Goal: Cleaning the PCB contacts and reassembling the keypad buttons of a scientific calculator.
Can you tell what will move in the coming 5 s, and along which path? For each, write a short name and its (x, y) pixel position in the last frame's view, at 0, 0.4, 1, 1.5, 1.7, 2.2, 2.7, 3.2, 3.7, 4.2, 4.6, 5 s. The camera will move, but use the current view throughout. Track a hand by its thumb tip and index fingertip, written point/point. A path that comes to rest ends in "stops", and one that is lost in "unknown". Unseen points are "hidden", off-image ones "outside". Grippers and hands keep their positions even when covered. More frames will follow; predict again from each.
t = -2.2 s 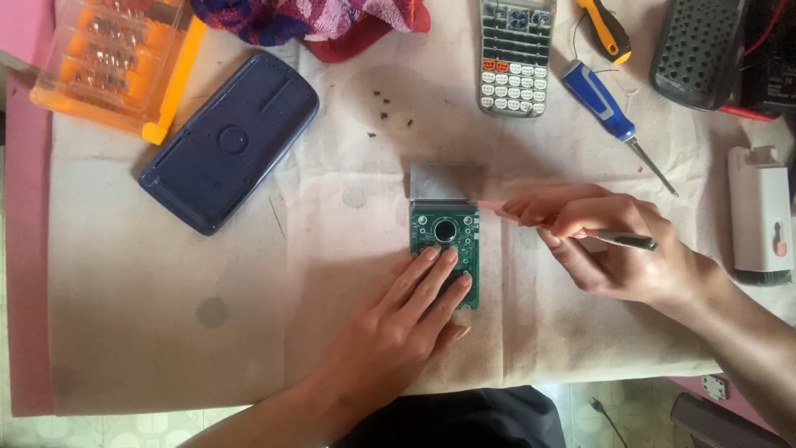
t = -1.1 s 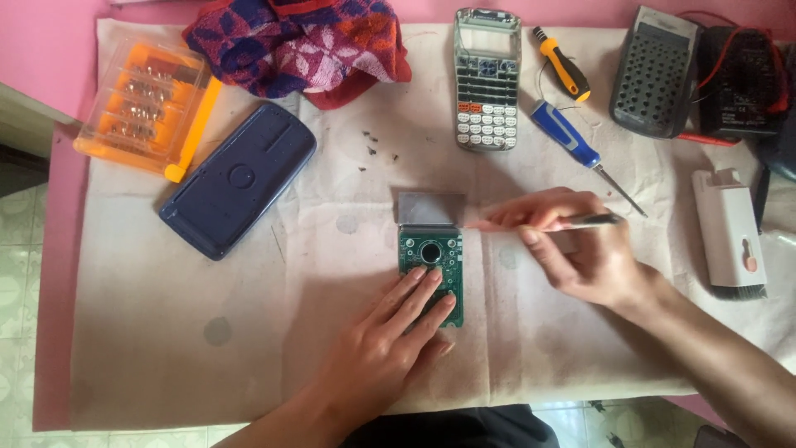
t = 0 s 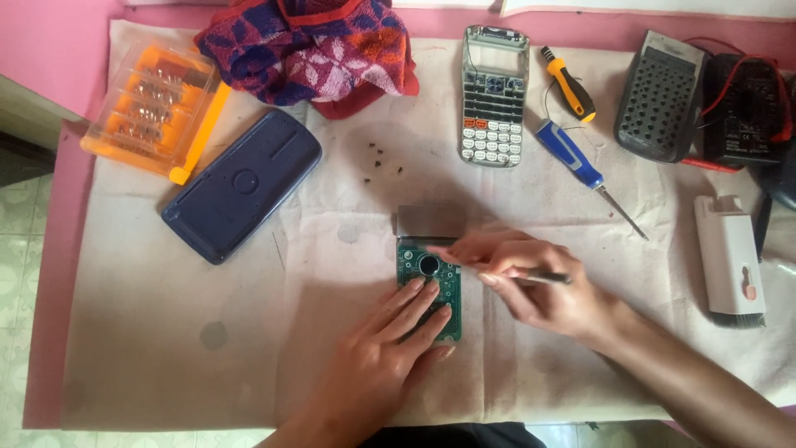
pink double-ended cleaning brush pen: (495, 266) (516, 239) (464, 227) (493, 213) (492, 220) (438, 211) (443, 203) (468, 173) (478, 223) (503, 203) (471, 209) (445, 226)
left hand: (451, 345)/(450, 311) (409, 352)/(397, 333) (362, 271)/(294, 298) (445, 350)/(450, 313) (444, 350)/(446, 315) (443, 351)/(446, 317) (438, 359)/(447, 316) (436, 363)/(445, 316) (443, 334)/(452, 311) (439, 340)/(446, 319) (432, 337)/(447, 322) (430, 341)/(449, 320)
right hand: (486, 281)/(491, 273) (532, 261)/(496, 205) (478, 239)/(457, 222) (504, 231)/(495, 214) (500, 228)/(496, 213) (454, 210)/(436, 201) (457, 202)/(439, 202) (481, 183)/(474, 161) (509, 233)/(482, 217) (516, 212)/(496, 196) (518, 200)/(448, 199) (476, 221)/(444, 221)

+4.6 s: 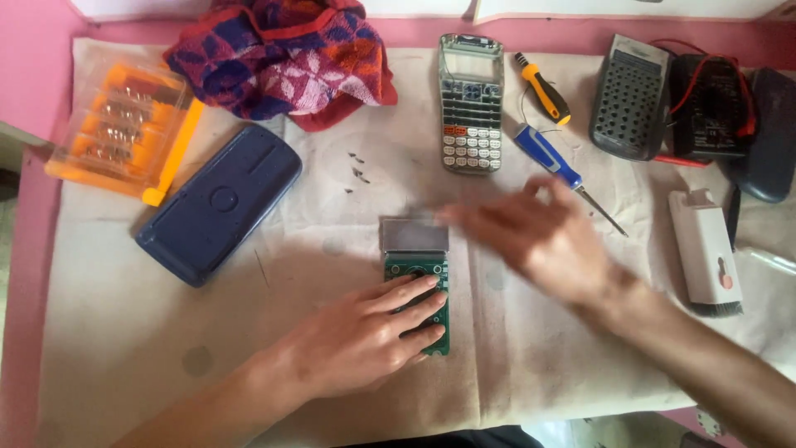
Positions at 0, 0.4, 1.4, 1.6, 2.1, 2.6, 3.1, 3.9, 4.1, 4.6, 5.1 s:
pink double-ended cleaning brush pen: (458, 215) (433, 233) (454, 192) (441, 200) (498, 222) (476, 226) (431, 249) (425, 251) (454, 249) (492, 242) (448, 255)
right hand: (503, 204)/(435, 207) (463, 226)/(432, 228) (464, 214)/(441, 192) (456, 205)/(443, 199) (518, 232)/(483, 223) (503, 236)/(476, 224) (476, 243)/(432, 246) (454, 249)/(429, 244) (500, 240)/(453, 242) (543, 246)/(503, 240) (497, 247)/(448, 245)

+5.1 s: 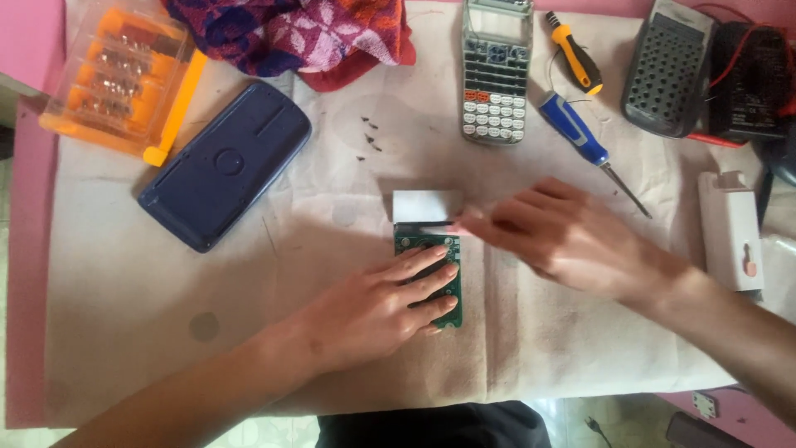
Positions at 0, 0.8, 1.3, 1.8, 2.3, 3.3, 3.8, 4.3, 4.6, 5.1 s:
pink double-ended cleaning brush pen: (464, 229) (481, 224) (464, 219) (500, 226) (516, 223) (501, 229) (522, 220) (454, 206) (486, 205) (486, 213)
green calculator circuit board with LCD: (428, 258) (426, 257) (424, 256) (426, 256) (424, 256) (439, 255) (436, 249) (432, 240) stops
left hand: (434, 322)/(452, 300) (437, 326)/(450, 301) (441, 324)/(449, 299) (436, 325)/(451, 299) (436, 326)/(450, 299) (425, 317)/(454, 301) (445, 318)/(459, 293) (445, 303)/(457, 280) (445, 302)/(459, 278) (439, 307)/(455, 283)
right hand: (515, 223)/(465, 219) (534, 217)/(481, 216) (512, 212)/(465, 207) (528, 227)/(490, 211) (558, 239)/(521, 212) (551, 225)/(503, 217) (591, 209)/(528, 209) (486, 199)/(454, 198) (530, 201)/(489, 195) (543, 205)/(490, 203)

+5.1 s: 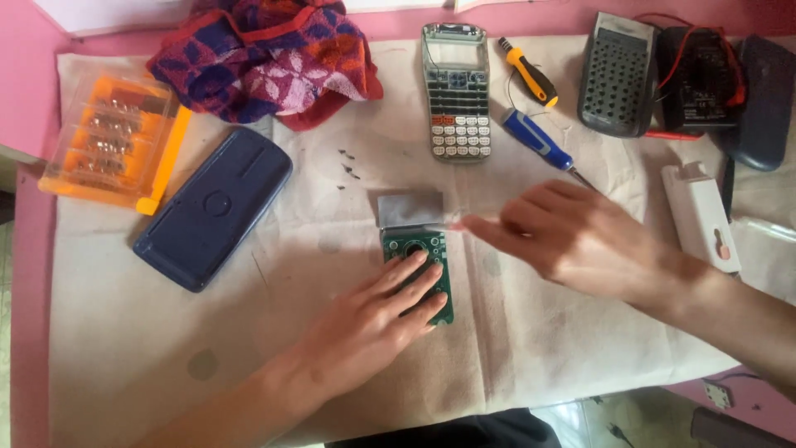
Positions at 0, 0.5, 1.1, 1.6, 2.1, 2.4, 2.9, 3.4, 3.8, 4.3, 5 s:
pink double-ended cleaning brush pen: (463, 227) (437, 226) (482, 230) (434, 230) (469, 227) (456, 227) (458, 225) (437, 224) (426, 225) (437, 227) (433, 222)
right hand: (516, 213)/(464, 217) (485, 229)/(436, 220) (541, 227)/(489, 223) (489, 232)/(436, 222) (522, 223)/(473, 221) (505, 225)/(462, 220) (517, 222)/(458, 222) (504, 227)/(431, 218) (472, 227)/(418, 218) (472, 230)/(426, 219) (482, 222)/(426, 214)

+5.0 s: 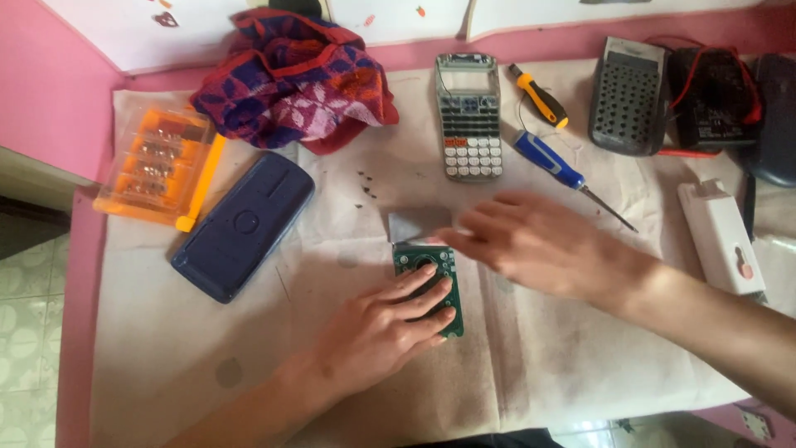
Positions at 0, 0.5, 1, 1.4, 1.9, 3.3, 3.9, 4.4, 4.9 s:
pink double-ended cleaning brush pen: (445, 239) (482, 235) (459, 238) (486, 240) (518, 245) (562, 166) (459, 269) (499, 284) (557, 275)
left hand: (446, 334)/(449, 312) (444, 335)/(451, 313) (441, 336)/(448, 313) (441, 334)/(447, 313) (440, 332)/(446, 312) (431, 332)/(450, 322) (432, 343)/(452, 325) (438, 341)/(450, 322) (438, 336)/(448, 320)
right hand: (493, 239)/(439, 231) (536, 228)/(481, 224) (511, 228)/(459, 227) (546, 227)/(488, 231) (583, 245)/(521, 236) (564, 192)/(562, 173) (460, 285)/(447, 274) (505, 296)/(487, 286) (566, 294)/(543, 277)

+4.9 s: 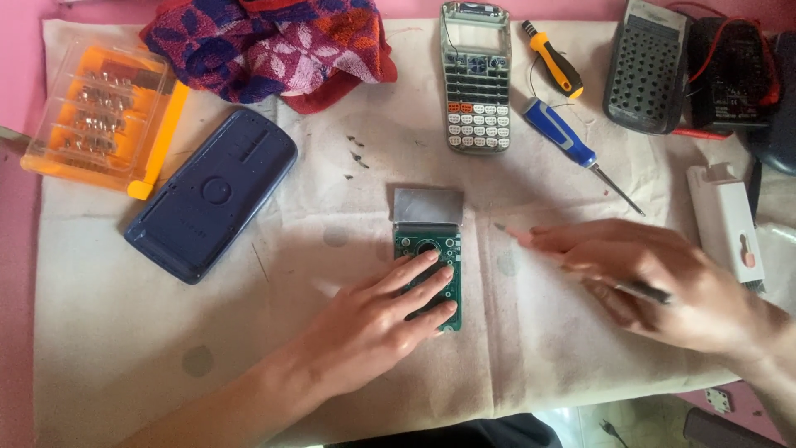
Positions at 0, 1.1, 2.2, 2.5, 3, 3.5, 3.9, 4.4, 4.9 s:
pink double-ended cleaning brush pen: (578, 263) (493, 217) (564, 185) (555, 172) (472, 197) (462, 178) (472, 187) (514, 190) (498, 293)
green calculator circuit board with LCD: (428, 258) (433, 263) (448, 268) (448, 268) (444, 271) (445, 265) (446, 266) stops
left hand: (435, 322)/(447, 305) (474, 354)/(458, 310) (453, 372)/(462, 358) (424, 379)/(363, 401) (422, 333)/(432, 314) (424, 330)/(430, 316) (429, 327)/(430, 316) (427, 326)/(429, 316) (430, 329)/(421, 322)
right hand: (584, 283)/(565, 265) (540, 222)/(462, 206) (553, 215)/(555, 187) (552, 210)/(537, 171) (491, 213)/(474, 188) (469, 183)/(452, 173) (488, 192)/(470, 180) (520, 203)/(510, 190) (531, 285)/(501, 288)

